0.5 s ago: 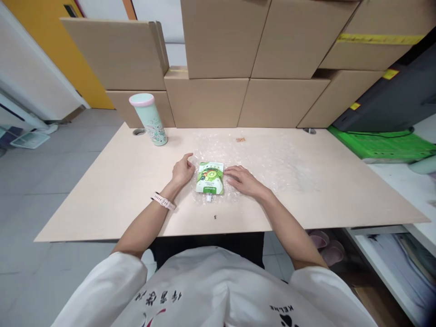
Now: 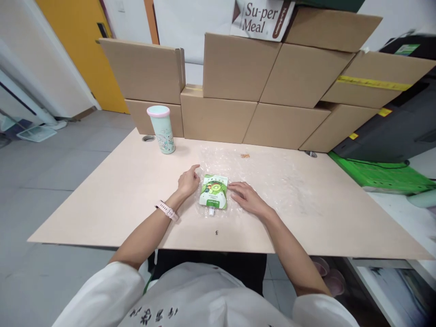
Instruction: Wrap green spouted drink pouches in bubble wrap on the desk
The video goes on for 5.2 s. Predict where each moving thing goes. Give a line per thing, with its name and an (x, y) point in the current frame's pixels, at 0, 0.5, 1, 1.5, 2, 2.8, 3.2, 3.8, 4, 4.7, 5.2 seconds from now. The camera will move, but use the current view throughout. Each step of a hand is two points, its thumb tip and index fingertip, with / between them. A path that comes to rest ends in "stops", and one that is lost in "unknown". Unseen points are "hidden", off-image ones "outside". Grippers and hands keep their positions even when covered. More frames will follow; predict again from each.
green spouted drink pouch: (214, 193) (214, 193) (214, 193) (213, 190) (212, 191) (211, 190) (215, 187) (224, 191) (224, 192) (222, 193) (229, 190)
clear bubble wrap sheet: (255, 184) (255, 184) (255, 184) (255, 184) (255, 184) (255, 182) (259, 183) (253, 182) (254, 183) (252, 181) (240, 179)
left hand: (197, 178)/(199, 166) (196, 179)/(200, 169) (197, 179)/(202, 172) (199, 180)/(203, 174) (199, 179)/(200, 172) (202, 179)/(196, 168) (212, 176)/(203, 158) (232, 212)/(239, 198) (232, 212)/(239, 198) (219, 187)/(215, 174) (235, 206)/(236, 185)
right hand: (231, 194)/(225, 188) (234, 197)/(226, 188) (233, 198)/(226, 189) (219, 190)/(223, 187) (220, 191)/(221, 184) (216, 201)/(210, 187) (220, 195)/(215, 181) (233, 186)/(237, 196) (236, 187)/(236, 188) (234, 189)/(227, 187) (227, 195)/(222, 181)

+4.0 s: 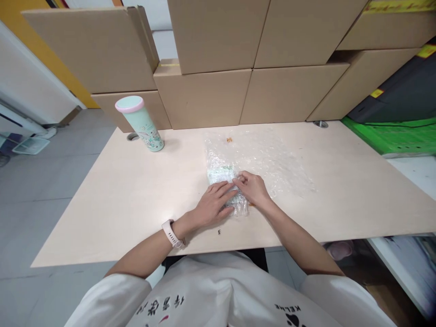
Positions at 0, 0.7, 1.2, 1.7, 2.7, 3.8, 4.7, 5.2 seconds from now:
clear bubble wrap sheet: (255, 170) (253, 169) (240, 169) (238, 169) (234, 166) (227, 165) stops
left hand: (233, 208)/(239, 192) (216, 185)/(209, 170) (234, 207)/(233, 182) (240, 214)/(239, 184) (232, 202)/(232, 184) (231, 198)/(238, 185) (215, 202)/(230, 190) (223, 201)/(230, 190)
right hand: (235, 179)/(236, 180) (234, 183)/(226, 181) (225, 194)/(218, 176) (234, 192)/(230, 191) (241, 177)/(237, 177) (228, 186)/(234, 190) (242, 176)/(249, 181) (237, 178)/(238, 174)

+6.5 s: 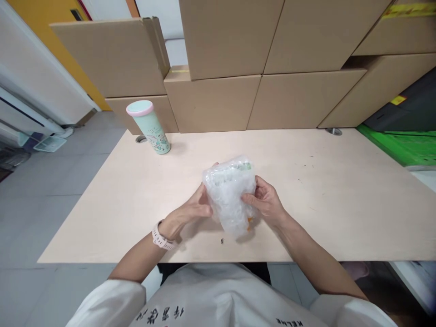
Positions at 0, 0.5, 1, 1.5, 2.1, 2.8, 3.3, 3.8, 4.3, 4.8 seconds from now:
green spouted drink pouch: (232, 189) (226, 191) (226, 186) (227, 187) (231, 192) (229, 199) (209, 195) (217, 193) (206, 194) (200, 197)
clear bubble wrap sheet: (230, 194) (226, 196) (226, 191) (227, 191) (243, 186) (236, 172) (244, 171) (250, 179) (259, 181) (255, 182)
left hand: (216, 208)/(225, 175) (222, 187)/(216, 171) (225, 199)/(226, 175) (221, 192)/(218, 172) (217, 181)/(226, 177) (247, 227)/(249, 203) (208, 183)/(210, 190) (203, 182)/(206, 178) (197, 165)/(198, 167) (197, 181)/(192, 173)
right hand: (241, 195)/(245, 190) (235, 189)/(243, 167) (226, 199)/(224, 176) (231, 191)/(236, 170) (248, 187)/(245, 188) (265, 176)/(262, 181) (298, 162)/(297, 167) (249, 182)/(246, 183) (213, 226)/(206, 193) (213, 231)/(203, 202)

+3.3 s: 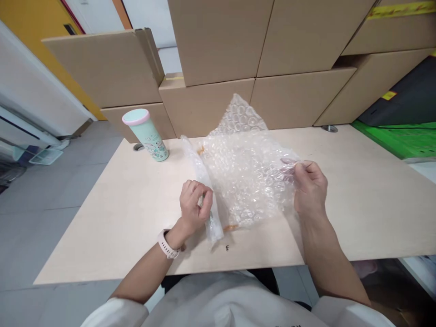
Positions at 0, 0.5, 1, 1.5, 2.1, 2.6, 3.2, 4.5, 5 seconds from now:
green spouted drink pouch: (211, 202) (218, 198) (207, 200) (202, 204) (225, 196) (234, 197) (227, 194) (233, 187) (233, 191)
clear bubble wrap sheet: (244, 174) (251, 182) (260, 184) (256, 185) (265, 183) (265, 182) (259, 189) (242, 182) (239, 184)
left hand: (208, 190)/(211, 196) (203, 188)/(206, 183) (196, 170)/(197, 173) (197, 187)/(191, 178) (216, 204)/(221, 193) (236, 220)/(243, 208) (221, 198)/(220, 183) (241, 225)/(244, 197) (240, 224)/(251, 205)
right hand: (298, 162)/(297, 168) (250, 186)/(247, 186) (217, 233)/(207, 199) (216, 239)/(204, 209) unknown

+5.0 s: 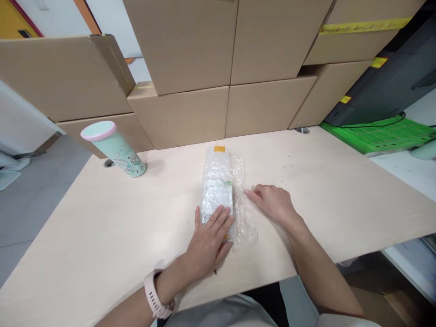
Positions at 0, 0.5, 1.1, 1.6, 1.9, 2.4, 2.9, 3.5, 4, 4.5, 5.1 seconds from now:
green spouted drink pouch: (217, 203) (215, 204) (228, 202) (220, 243) (219, 221) (214, 215) (213, 211) (218, 212) (213, 211) (211, 222) (213, 208)
clear bubble wrap sheet: (223, 194) (220, 193) (228, 192) (224, 249) (221, 231) (217, 222) (214, 216) (219, 216) (217, 197) (232, 206) (246, 188)
left hand: (227, 239)/(237, 218) (226, 241)/(235, 221) (207, 233)/(223, 218) (207, 233)/(209, 201) (197, 234)/(214, 204) (211, 211)/(198, 189) (210, 216)/(208, 193) (207, 212)/(196, 192) (189, 197)/(191, 187) (208, 219)/(196, 188) (199, 214)/(202, 203)
right hand: (244, 192)/(253, 201) (228, 201)/(231, 198) (232, 201)/(233, 190) (241, 248)/(217, 219) (229, 218)/(226, 200) (215, 219)/(210, 192) (210, 218)/(205, 193) (227, 191)/(226, 187) (255, 179)/(239, 182) (255, 170)/(244, 183) (233, 203)/(236, 211)

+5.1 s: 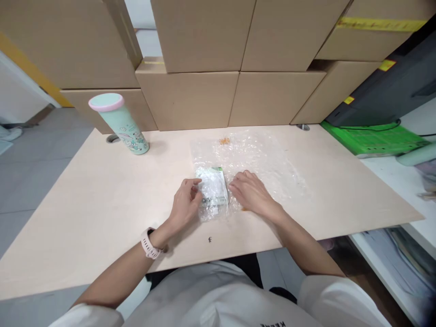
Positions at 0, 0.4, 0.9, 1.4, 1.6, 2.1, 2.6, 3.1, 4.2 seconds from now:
green spouted drink pouch: (213, 188) (201, 184) (194, 189) (194, 199) (205, 191) (196, 196) (217, 182) (197, 185) (205, 198)
left hand: (199, 193)/(202, 183) (183, 169)/(187, 170) (182, 180)/(183, 169) (187, 179)/(186, 167) (180, 172)/(181, 169) (179, 186)/(178, 166) (178, 187)/(181, 169) (178, 187)/(185, 178) (180, 182)/(176, 168)
right hand: (232, 184)/(233, 193) (213, 215)/(199, 197) (207, 193)/(202, 184) (196, 190)/(198, 179) (205, 184)/(204, 178) (196, 187)/(197, 181) (211, 173)/(211, 166) (207, 186)/(206, 179) (213, 201)/(211, 197)

